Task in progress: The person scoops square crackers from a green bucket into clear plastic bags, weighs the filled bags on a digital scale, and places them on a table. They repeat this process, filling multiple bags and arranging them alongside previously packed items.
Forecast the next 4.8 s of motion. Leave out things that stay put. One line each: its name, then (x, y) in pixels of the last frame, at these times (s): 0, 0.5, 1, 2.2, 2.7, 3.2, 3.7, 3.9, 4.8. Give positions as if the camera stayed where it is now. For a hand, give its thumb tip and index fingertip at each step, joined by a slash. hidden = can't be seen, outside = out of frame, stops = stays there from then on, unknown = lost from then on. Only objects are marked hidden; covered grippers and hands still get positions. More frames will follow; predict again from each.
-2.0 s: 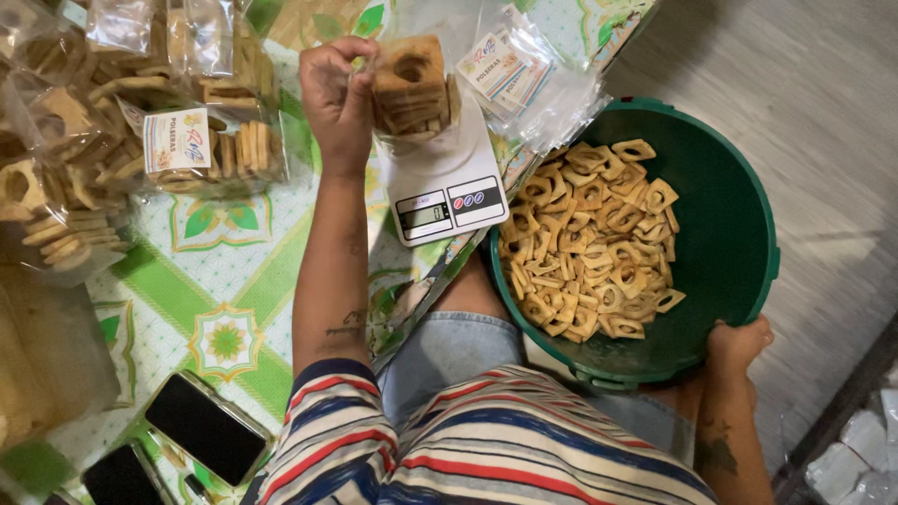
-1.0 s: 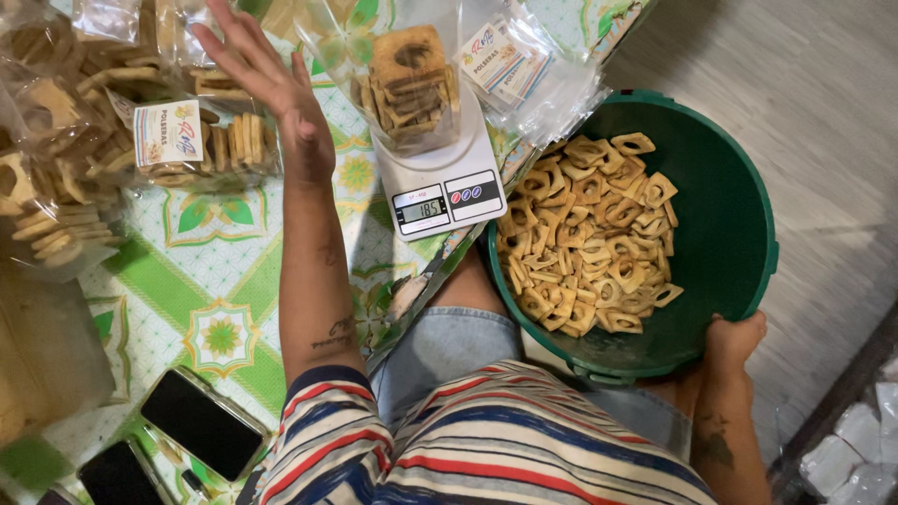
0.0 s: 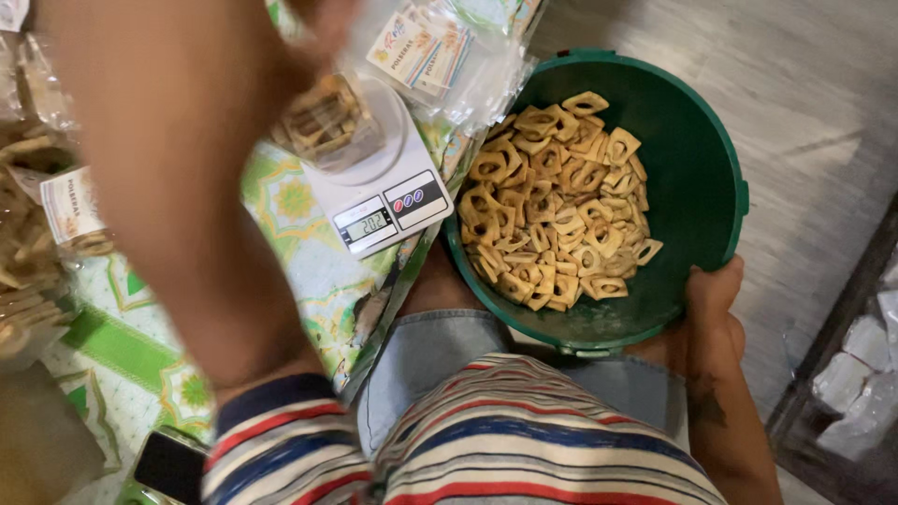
green bucket of crackers: (593, 202) (594, 205) (599, 205) (593, 219) (590, 219) (589, 222) (586, 224) (583, 223) (579, 223)
right hand: (696, 264)/(723, 254) (698, 273)/(727, 262) (702, 274)/(728, 261) (701, 283)/(731, 262) (700, 282)/(729, 262) (696, 284)/(727, 264) (695, 286)/(726, 265) (697, 286)/(728, 266) (690, 279)/(723, 263)

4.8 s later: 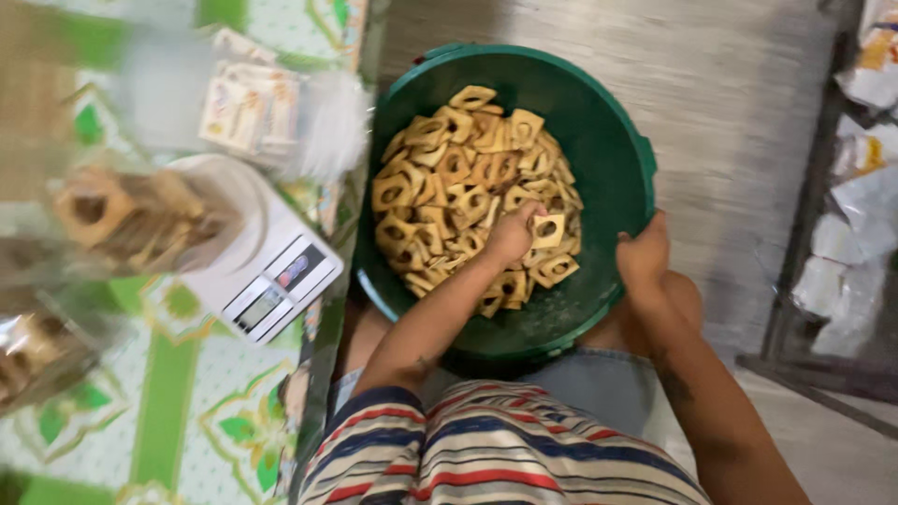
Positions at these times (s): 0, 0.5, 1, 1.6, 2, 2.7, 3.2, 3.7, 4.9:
clear labeled bag full of crackers: (137, 217) (137, 217) (137, 217) (137, 217) (137, 217) (89, 189) outside outside outside
green bucket of crackers: (502, 203) (505, 188) (504, 195) (503, 195) (504, 186) (510, 192) (513, 218) (509, 213) (499, 218)
clear plastic bag with label: (241, 112) (241, 112) (241, 112) (241, 112) (241, 112) (241, 112) (241, 112) (241, 112) outside
square cracker with a hole: (547, 230) outside (27, 127) (131, 112) (131, 112) (112, 126) outside outside hidden
left hand: (526, 227)/(540, 209) outside outside (2, 132)/outside unknown
right hand: (624, 233)/(651, 209) (627, 209)/(653, 191) (630, 213)/(657, 197) (627, 213)/(651, 197) (630, 206)/(654, 189) (631, 209)/(660, 193) (632, 234)/(665, 218) (632, 234)/(663, 218) (614, 225)/(645, 202)

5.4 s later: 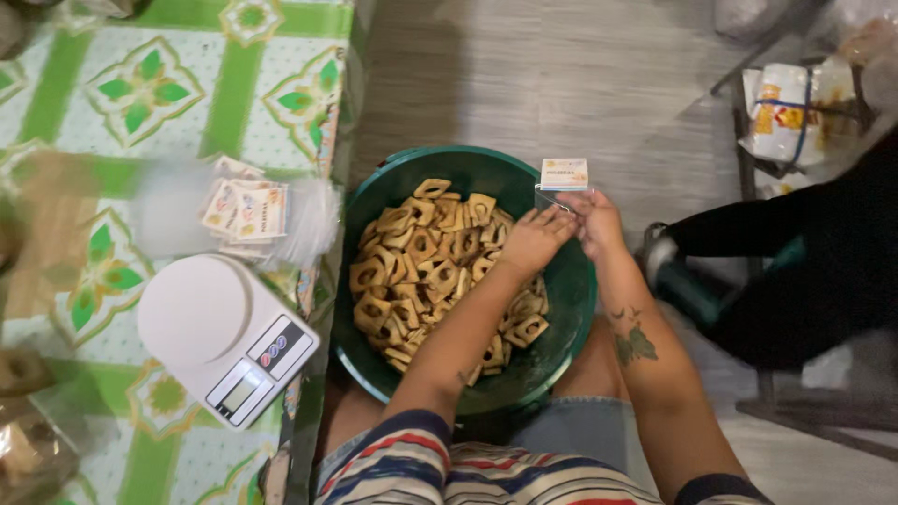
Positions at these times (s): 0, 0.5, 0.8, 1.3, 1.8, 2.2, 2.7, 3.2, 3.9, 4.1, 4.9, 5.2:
clear plastic bag with label: (564, 171) (636, 165) (612, 203) (476, 314) (412, 335) (439, 322) (482, 305) (463, 290) (491, 390) (468, 351) (524, 385) (516, 399)
left hand: (559, 236)/(574, 218) (468, 280)/(486, 260) (466, 291)/(460, 248) (440, 297)/(434, 294) (481, 331)/(478, 306) (462, 323)/(461, 327) (455, 331)/(459, 324) (500, 355)/(502, 324) (438, 350)/(455, 296) (411, 306)/(415, 267) (472, 365)/(477, 307) (464, 398)/(468, 313)
right hand: (574, 192)/(574, 192) (656, 204)/(655, 189) (650, 214)/(631, 206) (547, 282)/(529, 266) (484, 336)/(476, 311) (489, 351)/(482, 321) (543, 293)/(552, 301) (472, 317)/(454, 299) (487, 409)/(443, 350) (501, 376)/(485, 367) (461, 374)/(460, 353) (451, 388)/(449, 359)

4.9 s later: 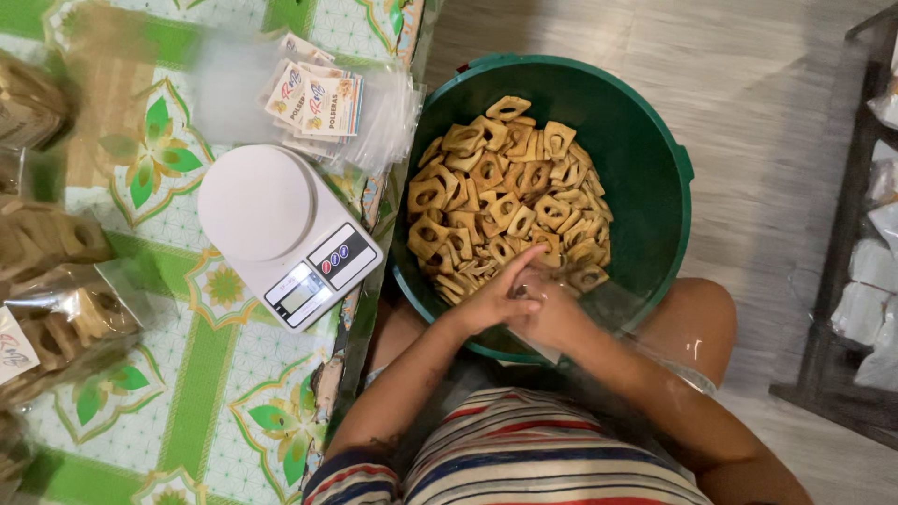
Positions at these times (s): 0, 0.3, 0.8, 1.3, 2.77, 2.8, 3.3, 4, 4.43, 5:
clear plastic bag with label: (596, 337) (588, 350) (547, 293) (567, 310) (464, 212) (462, 213) (458, 211) (461, 212) (463, 208) (459, 220)
left hand: (535, 307)/(542, 249) (520, 338)/(532, 254) (476, 323)/(462, 248) (471, 319)/(479, 253) (399, 238)/(437, 193) (399, 238)/(437, 194) (393, 239)/(433, 195) (397, 244)/(435, 197) stops
right hand: (512, 314)/(514, 292) (502, 325)/(503, 297) (599, 328)/(559, 302) (447, 214)/(470, 191) (544, 239)/(550, 223) (541, 245)/(546, 228) (547, 243)/(545, 231) (534, 240)/(529, 231) (557, 255)/(555, 246) (524, 244)/(522, 228)

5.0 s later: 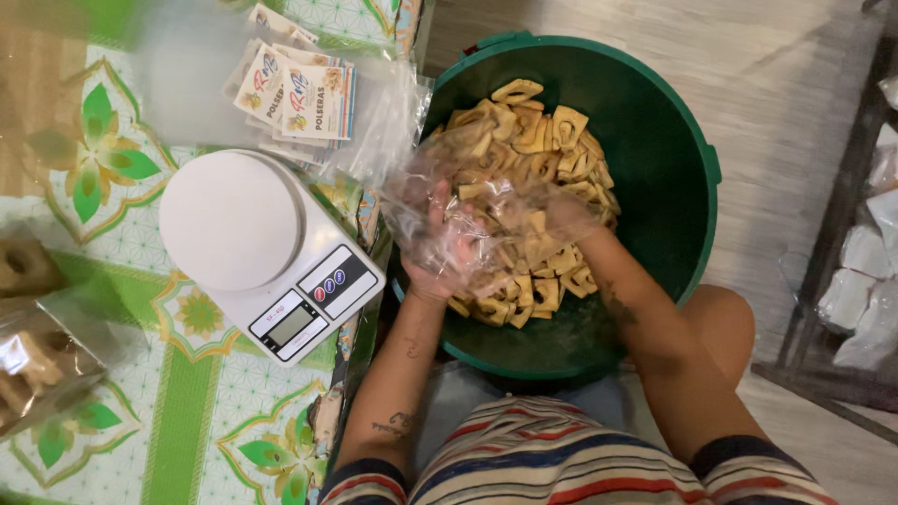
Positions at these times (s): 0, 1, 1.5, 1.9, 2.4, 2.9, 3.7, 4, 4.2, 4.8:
clear plastic bag with label: (470, 210) (469, 200) (474, 198) (473, 201) (464, 202) (468, 203) (464, 207) (486, 221) (498, 210) (529, 279)
left hand: (402, 232)/(447, 184) (404, 235)/(444, 180) (410, 240)/(445, 180) (412, 245)/(443, 183) (403, 235)/(441, 182) (403, 236)/(442, 185) (400, 228)/(446, 183) (408, 243)/(447, 185) (426, 252)/(444, 188) (441, 279)/(447, 223)
right hand: (526, 221)/(524, 202) (555, 274)/(548, 266) (558, 255)/(543, 245) (541, 258)/(529, 245) (538, 248)/(526, 225) (563, 265)/(545, 243) (520, 217)/(508, 201) (499, 260)/(488, 235) (530, 259)/(508, 234) (642, 298)/(624, 252)

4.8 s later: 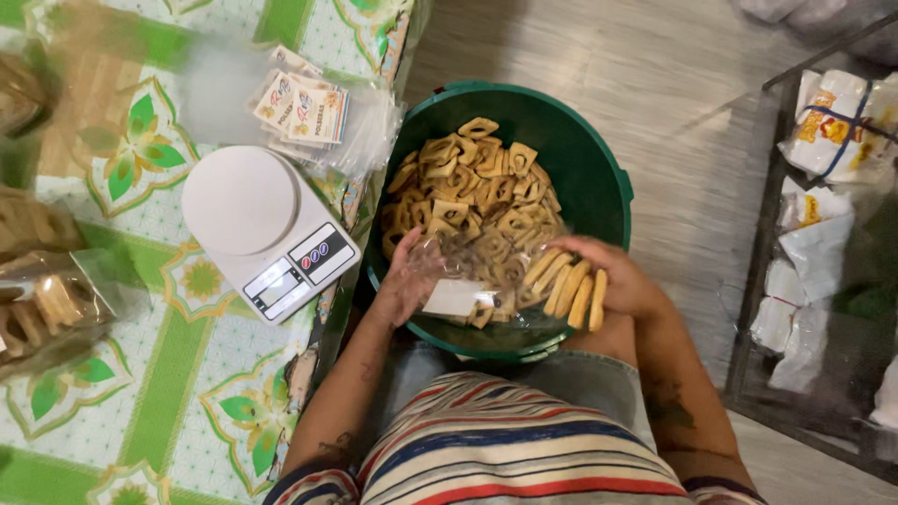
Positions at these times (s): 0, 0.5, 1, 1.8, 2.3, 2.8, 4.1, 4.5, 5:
clear plastic bag with label: (484, 276) (495, 298) (532, 329) (541, 320) (541, 313) (534, 282) (516, 211) (511, 150) (489, 130)
stack of square crackers: (567, 288) (542, 311) (496, 324) (500, 317) (489, 311) (486, 275) (467, 214) (452, 178) (439, 164)
left hand: (407, 267)/(418, 229) (427, 270)/(457, 242) (471, 286)/(487, 265) (482, 302)/(495, 270) (472, 294)/(480, 257) (471, 267)/(474, 228) (439, 207)/(452, 170) (413, 173)/(430, 143) (394, 162)/(412, 138)
right hand: (572, 284)/(556, 245) (546, 295)/(528, 278) (503, 348)/(488, 287) (506, 342)/(504, 303) (519, 345)/(489, 291) (515, 303)/(498, 266) (547, 245)/(515, 197) (575, 173)/(574, 168) (555, 174)/(566, 163)

